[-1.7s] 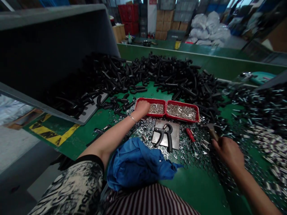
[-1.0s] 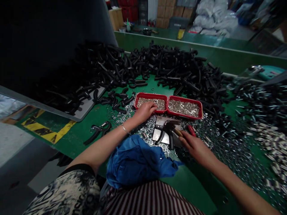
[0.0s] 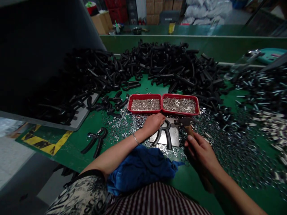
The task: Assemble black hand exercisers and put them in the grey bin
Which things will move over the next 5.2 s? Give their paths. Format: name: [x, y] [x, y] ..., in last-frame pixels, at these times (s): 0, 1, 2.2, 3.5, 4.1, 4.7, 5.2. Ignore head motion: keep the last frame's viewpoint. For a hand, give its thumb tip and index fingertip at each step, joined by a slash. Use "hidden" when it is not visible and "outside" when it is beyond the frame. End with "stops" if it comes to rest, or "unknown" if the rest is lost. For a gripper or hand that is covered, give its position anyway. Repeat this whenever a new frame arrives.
claw hammer with wooden handle: [192, 137] [190, 120] [196, 150] [196, 162] stops
black hand exerciser: [164, 131] [165, 131] [97, 138] stops
black exerciser handle with spring mount: hidden hidden hidden [133, 125] [148, 132] [167, 128] [166, 127]
left hand: [165, 120]/[164, 120] [164, 135]/[164, 131] [90, 139]/[90, 138] [128, 126]/[130, 125] [160, 133]/[156, 129] [177, 128]/[177, 125] [176, 127]/[176, 126]
right hand: [188, 137]/[186, 137] [184, 125]/[180, 118] [195, 160]/[192, 147] [223, 148]/[217, 142] [209, 138]/[210, 137] [187, 128]/[189, 126] [179, 124]/[181, 127]

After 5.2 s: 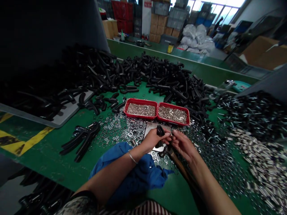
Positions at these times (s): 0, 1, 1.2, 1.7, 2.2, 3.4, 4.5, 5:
black exerciser handle with spring mount: [161, 134] [165, 140] [164, 143] [161, 138] [159, 132] [155, 134] [161, 137] [160, 136]
silver metal spring: hidden hidden hidden hidden [162, 123] [155, 120] [165, 126] [163, 125]
left hand: [171, 134]/[170, 133] [172, 141]/[171, 134] [172, 137]/[171, 137] [166, 131]/[167, 132] [164, 125]/[165, 126] [160, 121]/[160, 124] [168, 131]/[165, 132] [167, 128]/[167, 129]
right hand: [174, 132]/[174, 135] [172, 132]/[173, 130] [169, 128]/[170, 127] [139, 126]/[140, 127] [169, 133]/[169, 129] [213, 134]/[216, 135] [167, 139]/[167, 145] [168, 138]/[166, 144]

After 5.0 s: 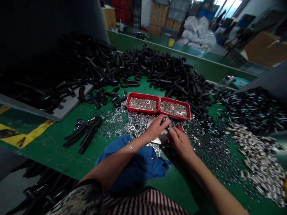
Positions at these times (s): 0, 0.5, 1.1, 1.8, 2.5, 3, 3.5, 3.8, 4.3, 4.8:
claw hammer with wooden handle: [184, 164] [184, 164] [184, 164] [186, 160] [180, 155] [189, 141] [185, 139] [177, 138] [176, 138] [182, 140]
black exerciser handle with spring mount: [162, 129] [163, 129] [159, 130] [153, 130] [156, 132] [156, 132] [157, 133] [155, 132] [156, 134] [160, 140]
silver metal spring: [165, 119] [164, 120] [164, 121] [163, 130] [163, 130] [163, 129] [163, 130] [165, 131] [167, 133] [170, 136]
left hand: [170, 121]/[169, 122] [170, 123]/[169, 123] [167, 126]/[166, 126] [167, 110]/[167, 110] [164, 121]/[164, 122] [159, 125]/[158, 126] [164, 132]/[163, 126] [160, 139]/[160, 122] [160, 140]/[160, 121] [168, 152]/[167, 130]
right hand: [170, 130]/[168, 136] [169, 132]/[168, 137] [167, 137]/[165, 139] [188, 154]/[184, 151] [179, 153]/[180, 157] [190, 141]/[186, 142] [185, 142]/[182, 138] [178, 141]/[175, 139] [176, 140]/[173, 141] [173, 137]/[171, 136]

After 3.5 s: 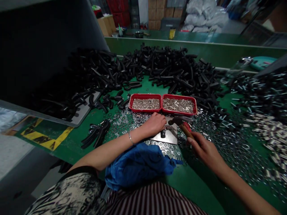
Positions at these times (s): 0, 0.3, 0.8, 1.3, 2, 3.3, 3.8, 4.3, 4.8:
claw hammer with wooden handle: [190, 136] [182, 135] [181, 136] [189, 137] stops
black exerciser handle with spring mount: [162, 132] [160, 131] [161, 132] [165, 139] [163, 136] [175, 139] [173, 139] [172, 148] [164, 136]
black exerciser handle with hooked end: hidden hidden hidden hidden hidden [165, 136] [166, 130] [170, 135] [159, 129]
silver metal spring: [169, 128] [170, 129] [173, 131] [175, 134] [176, 133] hidden hidden hidden hidden
left hand: [167, 130]/[166, 124] [165, 138]/[163, 120] [165, 139]/[163, 119] [171, 151]/[168, 129] [129, 87]/[129, 87] [170, 118]/[171, 121] [169, 121]/[169, 126] [172, 138]/[171, 132] [167, 123]/[162, 123]
right hand: [189, 140]/[187, 135] [183, 139]/[180, 137] [180, 138]/[178, 139] [176, 136]/[175, 134] [175, 133]/[175, 131] [182, 125]/[181, 127] [174, 123]/[175, 128] [175, 133]/[171, 133] [179, 116]/[178, 114]

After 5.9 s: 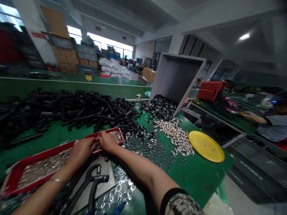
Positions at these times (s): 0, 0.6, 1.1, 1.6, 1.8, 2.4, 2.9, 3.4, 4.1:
claw hammer with wooden handle: [123, 164] [123, 164] [123, 164] [127, 167] [126, 166] [117, 163] [138, 155] [135, 162] [136, 156]
black exerciser handle with spring mount: [95, 186] [95, 186] [95, 186] [95, 186] [99, 179] [99, 180] [92, 186] [91, 180] [92, 188]
black exerciser handle with hooked end: [83, 187] [83, 187] [88, 180] [90, 179] [90, 177] [89, 178] [104, 175] [103, 173] [103, 178]
left hand: [98, 141]/[98, 141] [76, 177]/[76, 175] [89, 173]/[88, 177] [95, 172]/[94, 173] [100, 180]/[97, 177] [99, 188]/[96, 174] [87, 183]/[84, 171] [93, 180]/[92, 169] [46, 163]/[48, 163]
right hand: [100, 136]/[102, 136] [105, 160]/[106, 162] [102, 159]/[104, 159] [122, 163]/[126, 156] [123, 165]/[127, 160] [119, 166]/[117, 163] [132, 148]/[133, 144] [120, 152]/[123, 148] [73, 153]/[77, 153]

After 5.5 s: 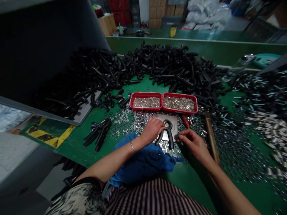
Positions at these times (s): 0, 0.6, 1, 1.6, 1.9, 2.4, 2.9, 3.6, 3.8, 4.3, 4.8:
claw hammer with wooden handle: [211, 137] [211, 137] [211, 137] [211, 137] [211, 137] [215, 140] [183, 136] [194, 138] [194, 138] [192, 139] [192, 140]
left hand: [166, 128]/[163, 128] [164, 129]/[163, 129] [164, 130]/[163, 130] [164, 131]/[162, 131] [162, 129]/[164, 127] [144, 102]/[144, 102] [152, 109]/[152, 109] [166, 121]/[166, 121] stops
right hand: [179, 135]/[180, 135] [168, 129]/[168, 131] [165, 130]/[165, 131] [179, 136]/[175, 130] [207, 132]/[211, 127] [207, 139]/[208, 136] [181, 138]/[182, 145] [193, 139]/[187, 142] stops

